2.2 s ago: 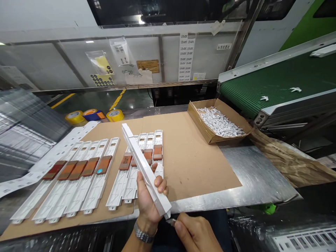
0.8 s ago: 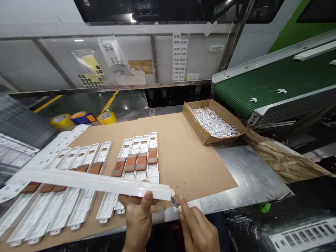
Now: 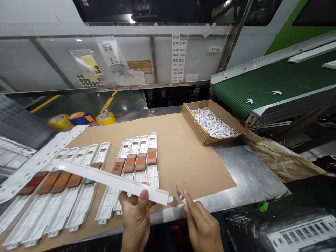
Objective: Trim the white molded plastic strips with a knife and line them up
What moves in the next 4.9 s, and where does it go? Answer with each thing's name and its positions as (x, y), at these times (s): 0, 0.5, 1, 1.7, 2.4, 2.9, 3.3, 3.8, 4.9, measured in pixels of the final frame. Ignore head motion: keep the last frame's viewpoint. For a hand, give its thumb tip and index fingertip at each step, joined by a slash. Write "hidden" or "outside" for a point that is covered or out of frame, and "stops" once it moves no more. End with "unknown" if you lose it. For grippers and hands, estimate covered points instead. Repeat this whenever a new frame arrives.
white molded plastic strip: (116, 182) (145, 188) (127, 220) (126, 183) (129, 184) (130, 184) (130, 184) (131, 183) (131, 181)
craft knife with cream handle: (184, 201) (220, 191) (209, 198) (177, 227) (161, 234) (161, 233) (161, 232) (162, 232) (179, 232)
left hand: (149, 189)/(133, 181) (137, 211)/(143, 197) (84, 196)/(111, 199) (128, 170)/(126, 172) (131, 170)/(127, 173) (131, 169)/(128, 174) (132, 170)/(128, 173) (133, 169)/(130, 171) (131, 169)/(130, 171)
right hand: (187, 210)/(185, 192) (206, 189)/(210, 168) (194, 202)/(194, 204) (176, 231)/(168, 238) (163, 234)/(167, 249) (164, 232)/(168, 248) (164, 232)/(169, 248) (164, 232)/(169, 248) (167, 244)/(165, 225)

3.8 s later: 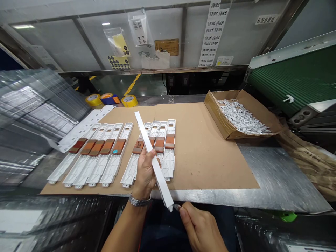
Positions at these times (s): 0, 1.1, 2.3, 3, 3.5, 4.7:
white molded plastic strip: (154, 160) (153, 158) (130, 160) (133, 159) (134, 160) (138, 160)
craft knife with cream handle: (178, 209) (196, 213) (192, 196) (191, 194) (192, 195) (193, 197)
left hand: (156, 148)/(152, 149) (155, 148)/(153, 150) (157, 162)/(156, 162) (159, 160)/(158, 162) (160, 160)/(159, 163) (159, 160)/(161, 164)
right hand: (181, 209)/(184, 223) (185, 219)/(181, 203) (193, 200)/(192, 190) (192, 199)/(190, 190) (193, 200)/(192, 191) (194, 202)/(192, 191)

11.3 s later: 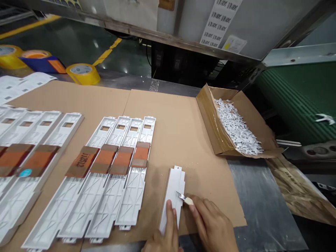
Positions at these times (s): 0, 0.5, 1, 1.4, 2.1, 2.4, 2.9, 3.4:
craft knife with cream handle: (190, 202) (185, 203) (184, 203) (184, 203) (183, 201) (183, 199) (186, 193) (191, 189)
right hand: (193, 207)/(188, 197) (188, 206)/(187, 203) (186, 206)/(186, 203) (186, 207)/(186, 202) (185, 205)/(188, 200) (186, 201)/(189, 198) (186, 189)/(193, 193) (193, 190)/(195, 189)

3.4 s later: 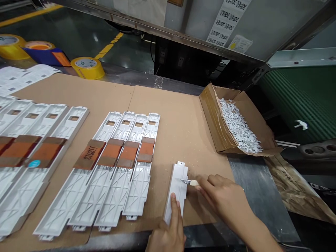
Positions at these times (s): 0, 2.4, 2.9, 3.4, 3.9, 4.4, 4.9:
white molded plastic strip: (174, 210) outside outside outside outside (100, 205) outside
craft knife with cream handle: (195, 183) hidden hidden hidden (189, 191) outside outside
left hand: (175, 226)/(177, 204) outside outside outside (73, 242)/outside outside/(60, 210) outside

